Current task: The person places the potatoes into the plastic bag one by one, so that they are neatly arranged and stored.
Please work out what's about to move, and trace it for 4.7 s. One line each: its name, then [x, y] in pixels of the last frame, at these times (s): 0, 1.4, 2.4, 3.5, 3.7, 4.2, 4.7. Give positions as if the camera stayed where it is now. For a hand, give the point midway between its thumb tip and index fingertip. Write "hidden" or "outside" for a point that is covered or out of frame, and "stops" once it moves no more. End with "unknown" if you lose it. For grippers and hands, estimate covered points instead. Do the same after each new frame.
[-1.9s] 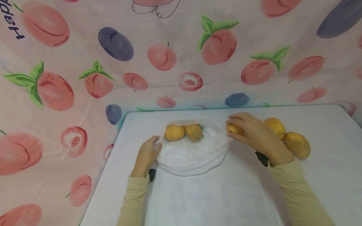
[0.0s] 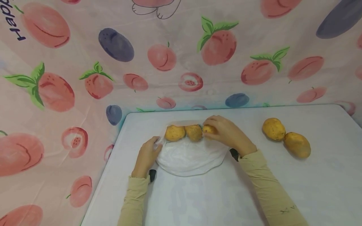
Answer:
right hand: [204, 131] [202, 127] [203, 122] [203, 125] [204, 124] [204, 124] [212, 124]

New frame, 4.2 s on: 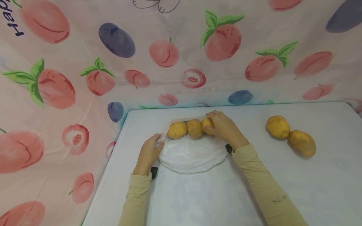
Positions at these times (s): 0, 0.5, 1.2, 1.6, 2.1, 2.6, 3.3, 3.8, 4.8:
right hand: [206, 122] [214, 122] [230, 121] [238, 120] [248, 121] [257, 121] [266, 125] stops

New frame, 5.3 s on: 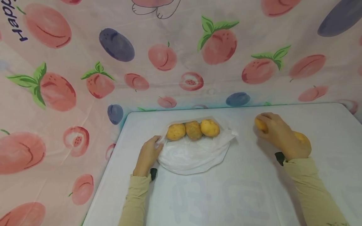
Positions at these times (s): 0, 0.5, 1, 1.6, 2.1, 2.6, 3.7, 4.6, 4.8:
yellow speckled potato: [262, 125] [255, 123] [248, 121] [240, 120] [231, 122] [223, 124] [200, 135] [187, 141] [184, 143]
right hand: [259, 125] [252, 123] [245, 121] [238, 121] [230, 123] [220, 125] [199, 136] [186, 143] [184, 145]

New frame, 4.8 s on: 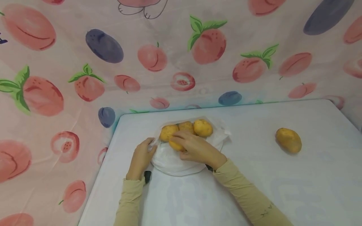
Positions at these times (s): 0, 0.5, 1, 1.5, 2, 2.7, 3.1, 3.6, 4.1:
yellow speckled potato: [177, 144] [172, 147] stops
right hand: [177, 146] [173, 150] [170, 152] [170, 153] [174, 152] [190, 149] [201, 147] [213, 143] [224, 141]

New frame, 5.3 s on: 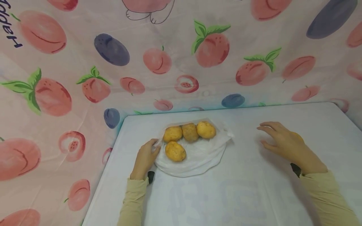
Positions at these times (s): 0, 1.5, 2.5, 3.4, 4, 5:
oval yellow-brown potato: [298, 137] [286, 140] [285, 139] [263, 136] [252, 133] [232, 133]
right hand: [259, 135] [280, 139] [279, 139] [258, 137] [247, 134] [228, 134]

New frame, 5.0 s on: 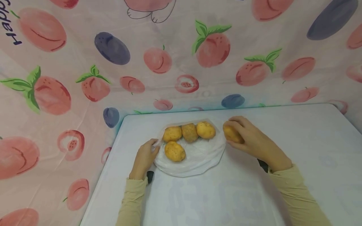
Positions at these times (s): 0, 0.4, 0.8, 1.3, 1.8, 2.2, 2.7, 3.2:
oval yellow-brown potato: [233, 133] [224, 136] [214, 138] [204, 142] [197, 144] [194, 147] [191, 150] hidden
right hand: [228, 134] [218, 136] [209, 138] [199, 142] [193, 145] [190, 147] [187, 151] unknown

